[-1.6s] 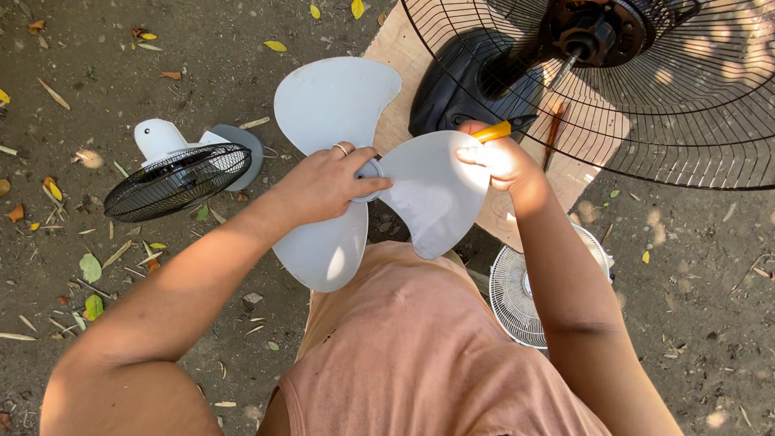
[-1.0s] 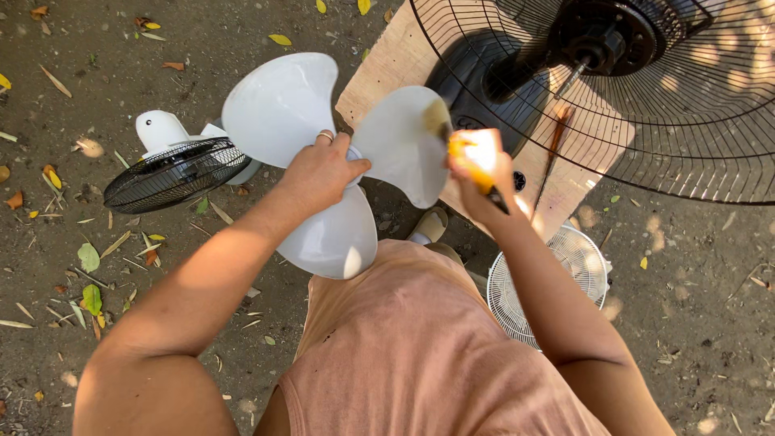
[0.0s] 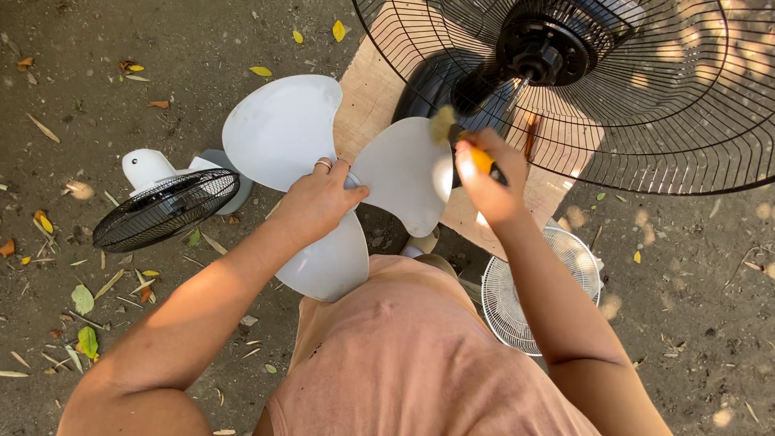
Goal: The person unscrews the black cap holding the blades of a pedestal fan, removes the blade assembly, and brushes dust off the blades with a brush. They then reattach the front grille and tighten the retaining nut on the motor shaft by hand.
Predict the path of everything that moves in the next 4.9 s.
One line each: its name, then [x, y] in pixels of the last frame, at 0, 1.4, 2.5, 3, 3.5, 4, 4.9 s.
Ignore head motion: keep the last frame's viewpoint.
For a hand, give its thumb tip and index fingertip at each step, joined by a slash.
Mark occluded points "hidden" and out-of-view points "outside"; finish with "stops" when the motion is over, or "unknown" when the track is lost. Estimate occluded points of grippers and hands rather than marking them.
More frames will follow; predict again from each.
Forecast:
white three-blade fan propeller: [341, 184] [333, 187] [318, 182] [292, 169] [318, 177] [314, 174] [324, 188]
yellow-handled paintbrush: [470, 149] [432, 238] [442, 179] [442, 181] [456, 158] [445, 132] [429, 135]
left hand: [337, 200]/[364, 192] [325, 211]/[356, 191] [315, 207]/[345, 180] [307, 190]/[294, 145] [327, 208]/[301, 155] [312, 186]/[337, 171] [322, 202]/[348, 188]
right hand: [438, 183]/[434, 155] [433, 235]/[437, 227] [423, 193]/[424, 183] [429, 191]/[426, 179] [419, 158]/[410, 147] [423, 130]/[417, 127] [403, 143]/[407, 140]

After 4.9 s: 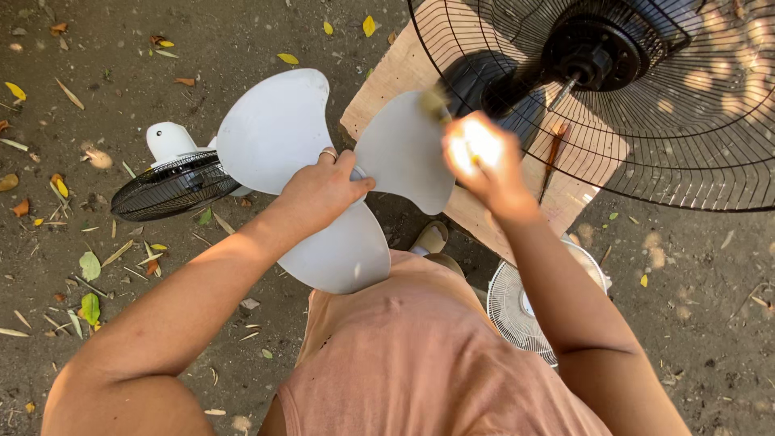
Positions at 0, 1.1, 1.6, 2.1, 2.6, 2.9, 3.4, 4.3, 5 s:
white three-blade fan propeller: [346, 179] [352, 177] [362, 162] [357, 165] [328, 159] [332, 157] [333, 163] [338, 170] [347, 168]
yellow-handled paintbrush: [460, 136] [482, 199] [523, 156] [497, 137] [466, 194] [476, 184] [421, 189] [433, 107] [410, 166]
left hand: [342, 192]/[370, 181] [351, 189]/[376, 180] [357, 176]/[389, 166] [355, 181]/[384, 172] [320, 174]/[358, 158] [320, 186]/[354, 148] [328, 194]/[346, 142] [309, 153]/[318, 131] [303, 189]/[274, 153]
right hand: [434, 141]/[437, 138] [471, 211]/[469, 204] [505, 168]/[503, 160] [444, 185]/[445, 166] [458, 206]/[454, 191] [465, 193]/[468, 188] [404, 197]/[403, 189] [411, 153]/[419, 120] [396, 172]/[403, 171]

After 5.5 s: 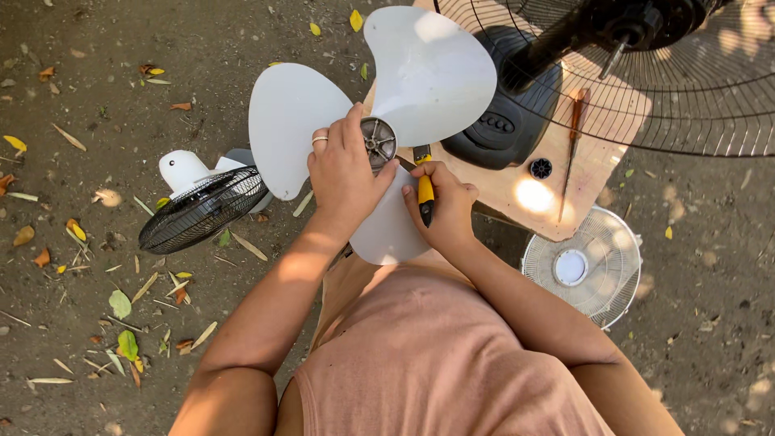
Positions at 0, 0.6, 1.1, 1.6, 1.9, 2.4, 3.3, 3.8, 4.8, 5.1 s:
white three-blade fan propeller: [373, 143] [399, 129] [376, 139] [379, 150] [379, 164] [375, 162] [365, 160] [374, 154] [398, 169] [389, 168]
yellow-handled paintbrush: [424, 179] [446, 176] [421, 196] [491, 151] [439, 174] [481, 167] [456, 145] [462, 150] [614, 146] [488, 178]
left hand: [393, 168]/[357, 105] [407, 183]/[344, 135] [391, 169]/[349, 118] [390, 186]/[369, 121] [389, 200]/[371, 140] [383, 200]/[367, 139] [371, 199]/[363, 141] [378, 187]/[372, 132] [400, 213]/[395, 137] [397, 202]/[391, 138]
right hand: [407, 189]/[418, 174] [427, 183]/[436, 176] [404, 201]/[410, 192] [476, 155]/[469, 142] [429, 181]/[426, 169] [465, 164]/[461, 160] [441, 134]/[446, 142] [436, 142]/[442, 150] [612, 160]/[610, 133] [487, 186]/[482, 175]

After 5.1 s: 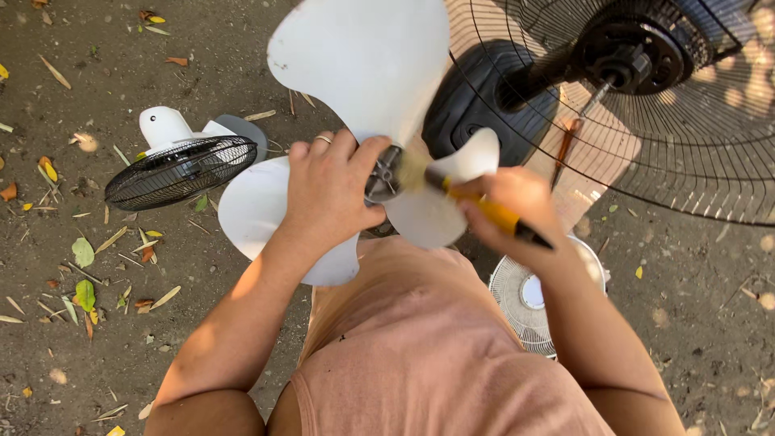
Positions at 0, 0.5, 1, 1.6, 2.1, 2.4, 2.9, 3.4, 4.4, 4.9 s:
white three-blade fan propeller: [378, 173] [370, 164] [367, 162] [363, 153] [386, 174] [370, 167] [348, 148] [325, 156] [394, 190] [416, 210]
yellow-handled paintbrush: [472, 202] [509, 192] [494, 204] [502, 232] [502, 157] [464, 175] [426, 186] [470, 186] [517, 234] [483, 246]
left hand: [380, 208]/[385, 144] [366, 195]/[366, 136] [367, 194]/[363, 133] [368, 183]/[351, 122] [372, 206]/[393, 149] [359, 199]/[376, 143] [376, 174]/[326, 121] [349, 169]/[321, 132] [394, 218]/[408, 179] [408, 235]/[435, 201]
right hand: [471, 209]/[468, 198] [495, 182]/[492, 166] [466, 206]/[474, 203] [492, 238]/[484, 228] [491, 180]/[499, 163] [445, 201]/[460, 181] [408, 185]/[424, 187] [452, 184]/[460, 175] [494, 231]/[496, 225] [482, 248]/[492, 236]

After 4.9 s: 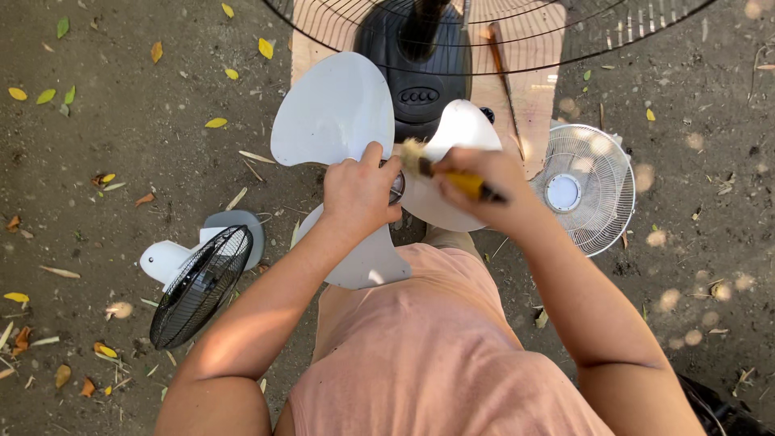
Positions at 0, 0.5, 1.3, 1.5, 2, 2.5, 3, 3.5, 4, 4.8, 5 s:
white three-blade fan propeller: [384, 185] [420, 185] [412, 201] [407, 204] [427, 211] [447, 201] [426, 198] [374, 207] [382, 208] [458, 228] [483, 234]
yellow-handled paintbrush: [455, 178] [515, 180] [528, 118] [532, 131] [475, 157] [453, 110] [519, 119] [510, 106] [503, 108] stops
left hand: [392, 212]/[394, 167] [423, 210]/[428, 166] [407, 215]/[432, 191] [410, 218]/[432, 196] [432, 219]/[455, 202] [455, 216]/[476, 201] [427, 216]/[448, 191] [379, 229]/[378, 184] [392, 230]/[389, 183] [447, 250]/[473, 213] [470, 250]/[497, 229]
right hand: [457, 180]/[457, 164] [508, 184]/[507, 173] [496, 122]/[495, 111] [510, 141]/[503, 130] [475, 158]/[475, 150] [440, 120]/[444, 114] [502, 132]/[508, 117] [519, 95]/[502, 90] [497, 117]/[492, 127] [470, 227]/[482, 195] [487, 243]/[512, 197]

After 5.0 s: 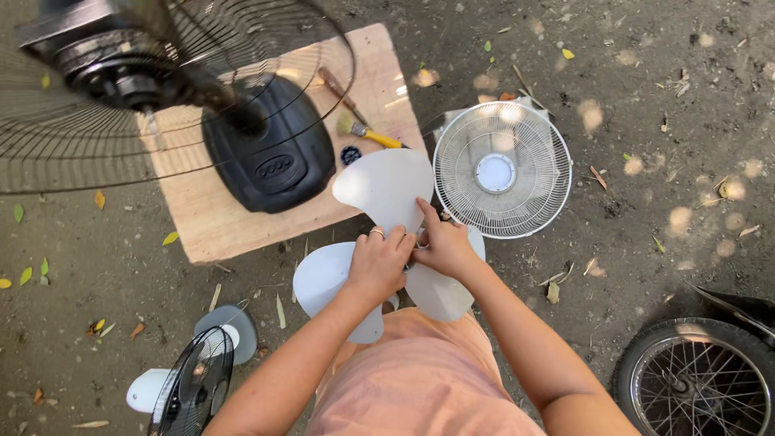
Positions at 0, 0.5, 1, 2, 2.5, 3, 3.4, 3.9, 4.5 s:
white three-blade fan propeller: [402, 248] [500, 196] [494, 184] [484, 159] stops
black grille retaining nut: [136, 87] [136, 87] [136, 87] [136, 87] [136, 87] [131, 62] [120, 54] [131, 54] [123, 58]
left hand: [398, 269]/[410, 240] [464, 243]/[465, 211] [474, 231]/[470, 207] [398, 184]/[388, 182] [210, 154]/[215, 157] [157, 48]/[172, 78] [151, 38]/[167, 86] [158, 39]/[187, 87] [147, 42]/[187, 91]
right hand: [414, 254]/[420, 200] [505, 200]/[522, 166] [494, 183]/[510, 155] [437, 171]/[430, 148] [325, 160]/[311, 145] [234, 69]/[226, 74] [321, 40]/[311, 22] outside outside

